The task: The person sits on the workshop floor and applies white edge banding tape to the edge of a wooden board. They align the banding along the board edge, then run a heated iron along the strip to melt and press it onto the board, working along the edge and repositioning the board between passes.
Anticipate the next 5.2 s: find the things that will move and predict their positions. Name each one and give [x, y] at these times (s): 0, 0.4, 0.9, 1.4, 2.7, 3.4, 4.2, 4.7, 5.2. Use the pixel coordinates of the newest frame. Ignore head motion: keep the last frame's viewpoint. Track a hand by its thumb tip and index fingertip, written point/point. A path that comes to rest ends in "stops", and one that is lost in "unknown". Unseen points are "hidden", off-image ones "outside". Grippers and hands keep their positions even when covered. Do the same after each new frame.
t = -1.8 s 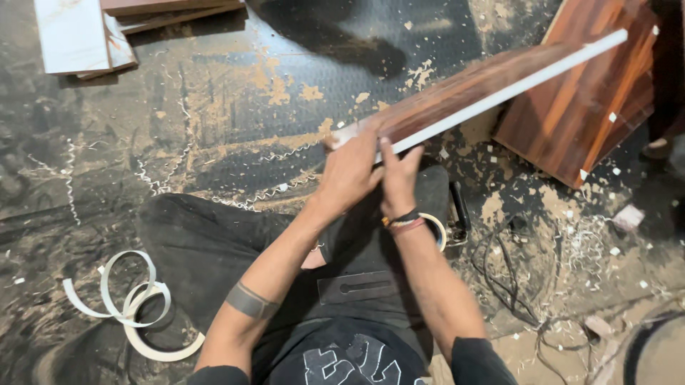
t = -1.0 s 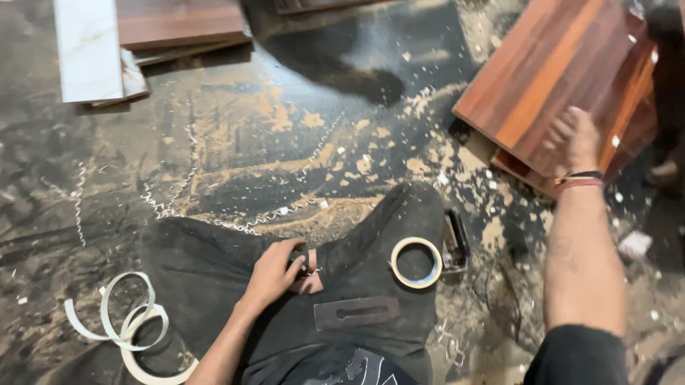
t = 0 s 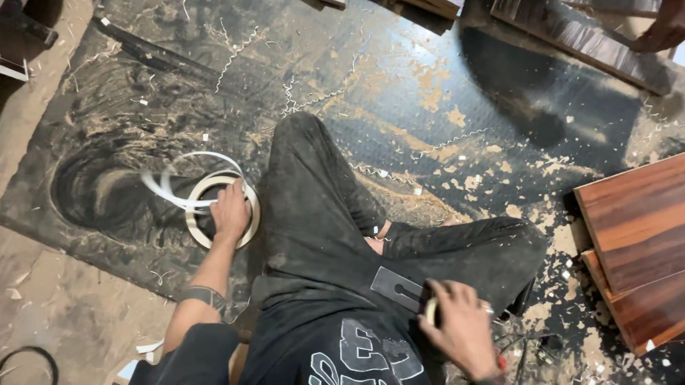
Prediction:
white edge banding strip: [193, 182] [209, 188] [202, 207] [182, 184] [379, 81] [324, 98] [311, 142] [309, 141] [317, 137]
large cream tape ring: [222, 211] [220, 215] [209, 208] hidden [252, 91] stops
small masking tape roll: [433, 311] [532, 329] hidden hidden hidden hidden hidden hidden hidden
narrow grey wood-grain board: [580, 41] [580, 41] [580, 41] [580, 41] [580, 41] [580, 41] [478, 96] [479, 101] [473, 86]
left hand: [250, 199]/[241, 176] [251, 199]/[234, 195] [261, 210]/[249, 202] [267, 186]/[261, 183] [414, 103]/[429, 115] [410, 153]/[405, 149] [395, 176]/[401, 167] [399, 176]/[405, 167] [407, 172]/[412, 162]
right hand: [422, 318]/[435, 280] [507, 320]/[543, 311] [414, 304]/[418, 293] [436, 302]/[439, 294] [404, 178]/[400, 169] [460, 129]/[467, 122] [431, 110]/[437, 93] [458, 132]/[452, 111] [454, 126]/[452, 105]

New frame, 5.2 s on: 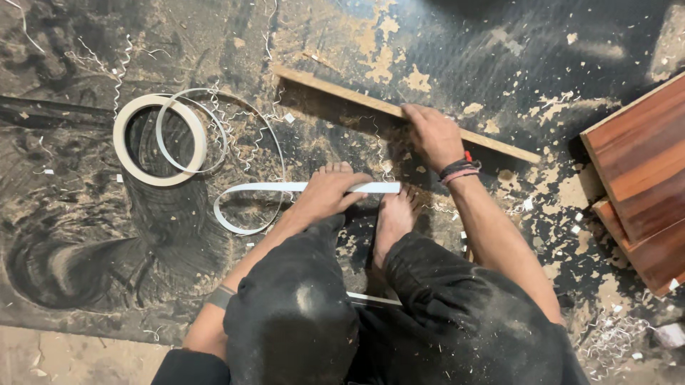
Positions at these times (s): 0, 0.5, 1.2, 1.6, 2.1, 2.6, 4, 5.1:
white edge banding strip: [246, 188] [263, 152] [317, 90] [315, 87] [293, 86] [302, 92] [291, 89] [283, 96]
narrow grey wood-grain board: [407, 114] [400, 95] stops
clothes iron with black handle: [515, 247] [515, 247] [515, 247] [515, 247] [515, 247] [515, 247] [518, 143] [512, 128]
left hand: [365, 196]/[369, 180] [376, 169]/[382, 149] [271, 83]/[277, 63] [324, 86]/[331, 53] [418, 118]/[432, 110] [432, 124]/[444, 116] [433, 120]/[441, 116] [417, 120]/[409, 111]
right hand: [411, 123]/[402, 98] [397, 166]/[394, 151] [515, 143]/[516, 131] [493, 139]/[490, 128] [468, 133]/[466, 120] [474, 133]/[476, 116] [531, 124]/[534, 140] [532, 102]/[541, 103]

